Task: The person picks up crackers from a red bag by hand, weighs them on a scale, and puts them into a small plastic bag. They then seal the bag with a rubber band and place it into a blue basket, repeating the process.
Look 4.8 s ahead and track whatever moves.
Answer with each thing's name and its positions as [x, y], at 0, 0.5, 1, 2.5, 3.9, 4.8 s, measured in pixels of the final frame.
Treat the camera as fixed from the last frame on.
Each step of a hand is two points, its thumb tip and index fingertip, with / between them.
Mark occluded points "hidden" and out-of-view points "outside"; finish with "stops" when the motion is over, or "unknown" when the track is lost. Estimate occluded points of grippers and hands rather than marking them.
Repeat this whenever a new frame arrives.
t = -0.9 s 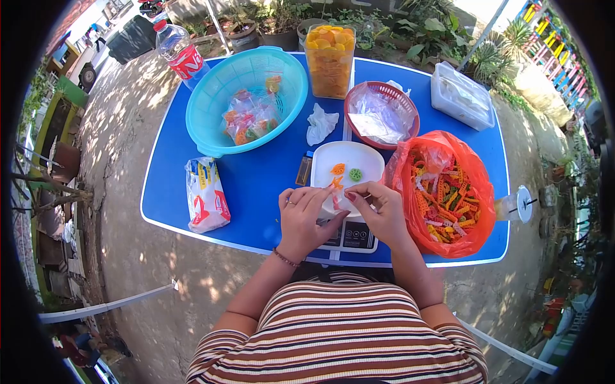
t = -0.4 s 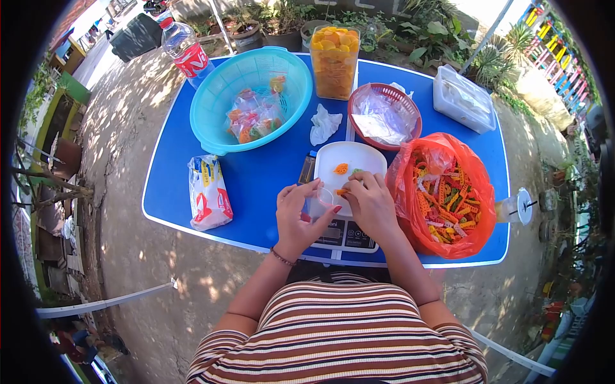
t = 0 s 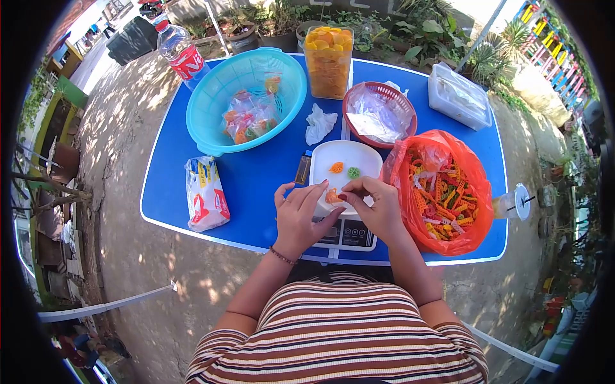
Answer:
small clear plastic bag: [329, 200] [317, 202] [323, 200] [334, 203] [345, 211] [347, 228]
orange lattice cracker: [332, 196] [311, 208] hidden hidden hidden hidden
round orange cracker: [336, 167] [339, 181] [328, 198] hidden hidden hidden
left hand: [339, 209]/[327, 183] [334, 207]/[319, 180] [341, 206]/[327, 179] [332, 202]/[338, 189] [333, 205]/[329, 202] [344, 231]/[343, 215]
right hand: [350, 193]/[344, 183] [345, 186]/[341, 171] [356, 184]/[354, 171] [353, 207]/[347, 198] [359, 206]/[363, 206] [360, 224]/[362, 221]

